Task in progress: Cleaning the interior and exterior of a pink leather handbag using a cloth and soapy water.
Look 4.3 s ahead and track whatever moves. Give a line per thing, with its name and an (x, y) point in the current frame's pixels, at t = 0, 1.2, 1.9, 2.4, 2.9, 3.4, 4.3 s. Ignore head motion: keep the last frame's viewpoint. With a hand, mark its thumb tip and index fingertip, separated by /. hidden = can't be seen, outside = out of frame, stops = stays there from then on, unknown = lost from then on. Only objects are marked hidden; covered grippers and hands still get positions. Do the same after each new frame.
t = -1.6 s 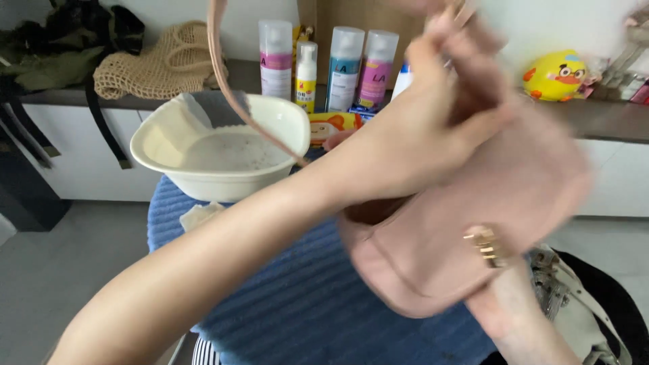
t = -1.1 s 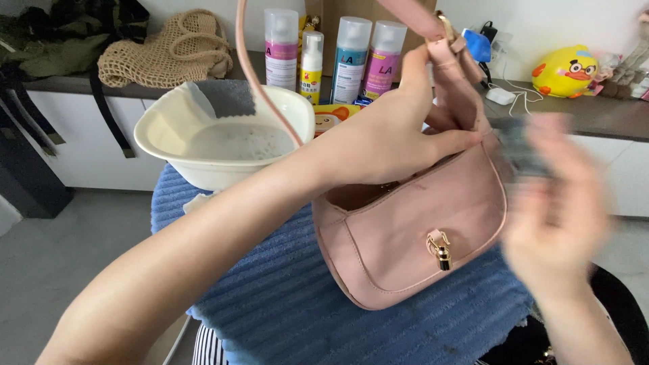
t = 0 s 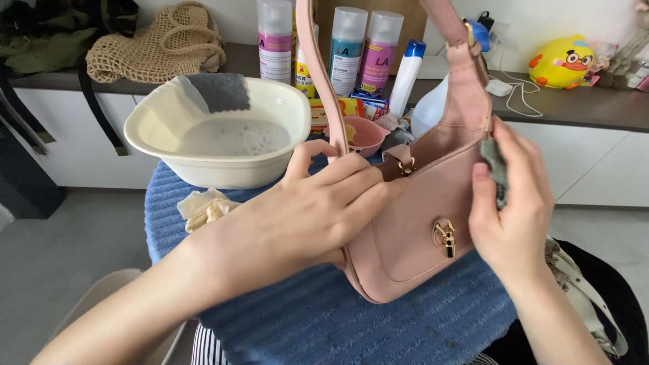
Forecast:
pink leather handbag: (421, 208) (401, 187) (382, 189) (374, 198) (369, 182) (389, 182) (389, 189)
grey-green cleaning cloth: (494, 167) (377, 226) (516, 191) (369, 142) (422, 187) (432, 238) (402, 266)
left hand: (343, 241)/(377, 194) (344, 265)/(358, 205) (334, 250)/(328, 206) (333, 248)/(323, 213) (335, 240)/(329, 205) (347, 217)/(351, 192) (390, 171)/(382, 149)
right hand: (485, 164)/(498, 125) (363, 302)/(352, 227) (536, 181)/(524, 178) (381, 185)/(356, 153) (433, 212)/(419, 198) (423, 224)/(417, 198) (403, 246)/(399, 211)

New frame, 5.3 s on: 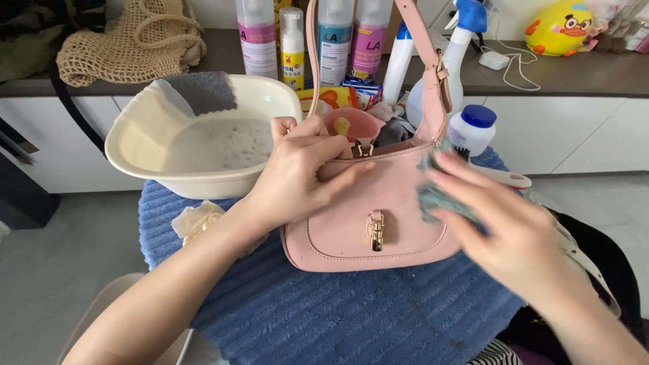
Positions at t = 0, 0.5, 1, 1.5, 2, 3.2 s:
pink leather handbag: (373, 201) (381, 187) (372, 199) (368, 201) (376, 204) (379, 212)
grey-green cleaning cloth: (439, 191) (306, 235) (394, 253) (394, 201) (365, 252) (460, 237)
left hand: (367, 166)/(331, 175) (358, 153)/(326, 167) (368, 171)/(340, 172) (368, 166)/(334, 173) (370, 171)/(340, 174) (381, 186)/(346, 188)
right hand: (437, 217)/(433, 185) (329, 263)/(299, 251) (428, 282)/(378, 268) (413, 222)/(396, 203) (377, 283)/(352, 285) (455, 253)/(455, 211)

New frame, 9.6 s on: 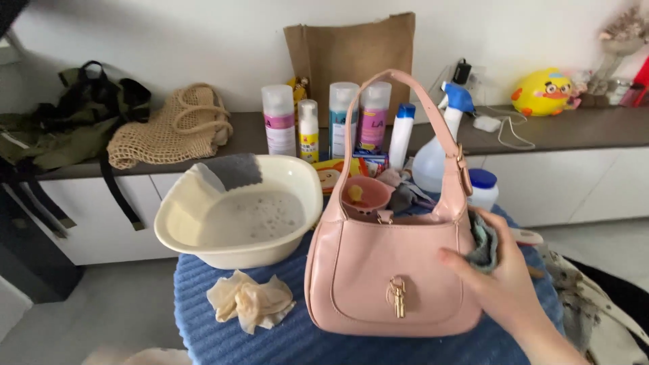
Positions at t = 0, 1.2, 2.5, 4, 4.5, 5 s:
pink leather handbag: (393, 266) (388, 270) (400, 258) (401, 289) (418, 293) (409, 299)
grey-green cleaning cloth: (483, 243) (454, 225) (345, 286) (420, 264) (513, 249) (480, 232)
left hand: (250, 319)/(251, 294) (343, 214)/(350, 199) (343, 217)/(343, 202) (380, 263)/(373, 227) (393, 283)/(384, 238) (395, 286)/(388, 239)
right hand: (445, 252)/(468, 210) (414, 301)/(411, 242) (354, 307)/(349, 300) (423, 277)/(419, 259) (497, 239)/(504, 224) (386, 262)/(389, 266)

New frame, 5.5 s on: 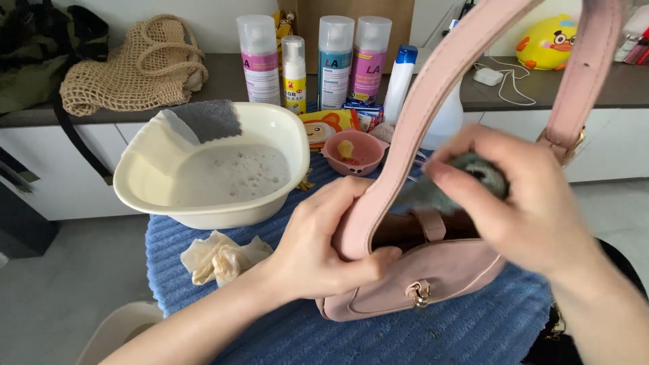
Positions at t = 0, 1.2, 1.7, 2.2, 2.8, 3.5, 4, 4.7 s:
pink leather handbag: (416, 266) (412, 267) (412, 267) (404, 269) (412, 256) (410, 261) (414, 260) (404, 239)
grey-green cleaning cloth: (464, 180) (408, 212) (409, 221) (427, 225) (385, 260) (474, 246) (549, 238) (411, 193)
left hand: (391, 253)/(384, 202) (387, 255)/(391, 160) (386, 260)/(397, 182) (394, 247)/(393, 187) (380, 226)/(372, 199) (374, 227)/(369, 206) (374, 222)/(369, 194) (355, 186)/(355, 174)
right hand: (438, 174)/(434, 182) (389, 225)/(358, 215) (384, 230)/(383, 224) (400, 219)/(396, 212) (374, 257)/(383, 236) (487, 240)/(489, 240) (557, 243)/(545, 219) (338, 280)/(372, 198)

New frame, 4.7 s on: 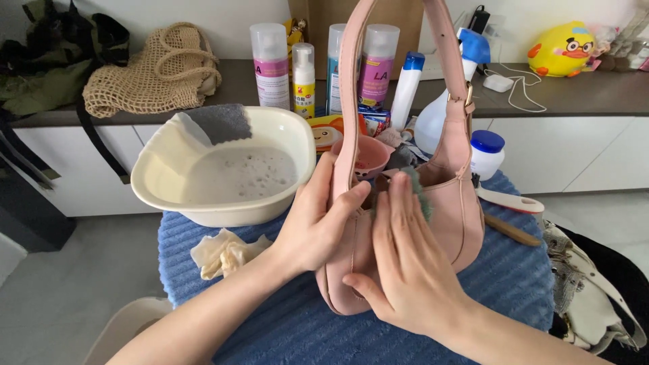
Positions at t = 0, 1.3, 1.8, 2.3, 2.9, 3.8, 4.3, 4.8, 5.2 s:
pink leather handbag: (406, 235) (405, 234) (407, 249) (402, 247) (399, 247) (415, 252) (422, 256) (419, 261) (423, 265)
grey-green cleaning cloth: (414, 193) (343, 295) (343, 302) (456, 268) (441, 241) (509, 224) (503, 269) (517, 258) (514, 188)
left hand: (360, 184)/(361, 173) (362, 188)/(359, 171) (369, 211)/(363, 180) (362, 213)/(362, 185) (366, 215)/(362, 190) (378, 227)/(384, 178) (382, 221)/(383, 189) (382, 221)/(378, 193) (376, 222)/(379, 192)
right hand: (343, 275)/(377, 197) (346, 309)/(344, 300) (349, 313)/(349, 315) (452, 284)/(443, 283) (441, 260)/(444, 244) (513, 165)/(489, 155) (504, 207)/(477, 205) (549, 156)/(447, 186) (604, 111)/(474, 158)

